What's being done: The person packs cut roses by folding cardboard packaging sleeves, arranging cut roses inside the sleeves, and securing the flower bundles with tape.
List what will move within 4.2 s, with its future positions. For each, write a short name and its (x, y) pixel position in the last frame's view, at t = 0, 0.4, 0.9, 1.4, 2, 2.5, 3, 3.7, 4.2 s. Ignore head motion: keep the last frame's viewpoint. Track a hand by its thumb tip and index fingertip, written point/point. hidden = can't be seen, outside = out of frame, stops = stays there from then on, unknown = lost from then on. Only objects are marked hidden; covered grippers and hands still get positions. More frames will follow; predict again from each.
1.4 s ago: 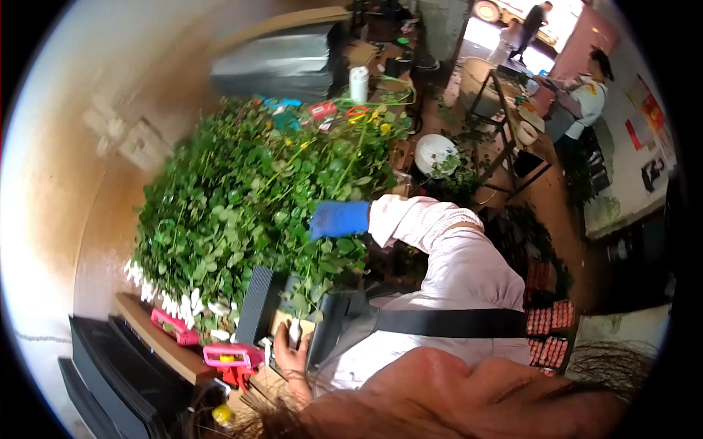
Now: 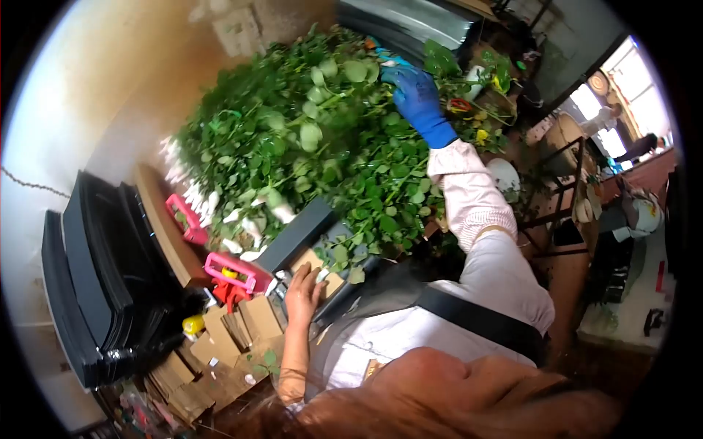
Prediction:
leafy rose with white-wrapped bud: (346, 115) (334, 92) (394, 191) (395, 191) hidden hidden hidden hidden hidden
leafy rose with white-wrapped bud: hidden (340, 150) (340, 150) (340, 150) (340, 150) (315, 154) (350, 210) (362, 222) hidden
leafy rose with white-wrapped bud: hidden hidden hidden hidden hidden hidden hidden (259, 153) (256, 208)
left hand: (322, 284)/(316, 270) (323, 284)/(317, 271) (313, 282)/(310, 270) (329, 290)/(326, 279) (327, 294)/(326, 284) (320, 283)/(321, 275) (322, 285)/(298, 262) (315, 275)/(311, 267) (313, 273)/(309, 267)
right hand: (392, 91)/(380, 80) (381, 110)/(371, 93) (419, 178)/(403, 176) (427, 184)/(418, 181) (343, 175)/(334, 162) (333, 139)/(322, 134) (378, 192)/(366, 194) (273, 142)/(263, 137) (277, 195)/(265, 197)

